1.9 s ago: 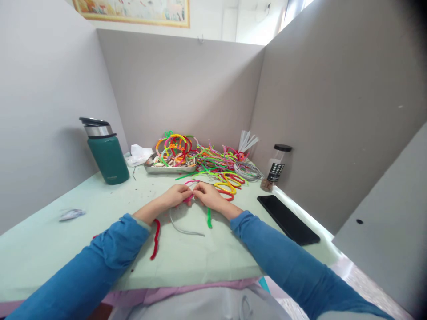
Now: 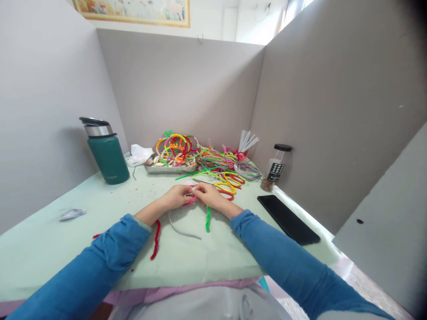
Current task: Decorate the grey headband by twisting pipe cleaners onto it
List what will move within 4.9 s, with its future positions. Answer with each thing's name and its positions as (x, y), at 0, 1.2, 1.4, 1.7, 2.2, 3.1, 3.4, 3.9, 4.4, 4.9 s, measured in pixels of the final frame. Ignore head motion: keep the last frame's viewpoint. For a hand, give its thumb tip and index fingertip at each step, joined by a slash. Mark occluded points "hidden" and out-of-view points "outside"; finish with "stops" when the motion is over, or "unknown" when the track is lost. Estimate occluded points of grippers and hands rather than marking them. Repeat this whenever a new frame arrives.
left hand: (195, 199)/(193, 199) (197, 189)/(190, 198) (197, 188)/(190, 198) (197, 188)/(189, 199) stops

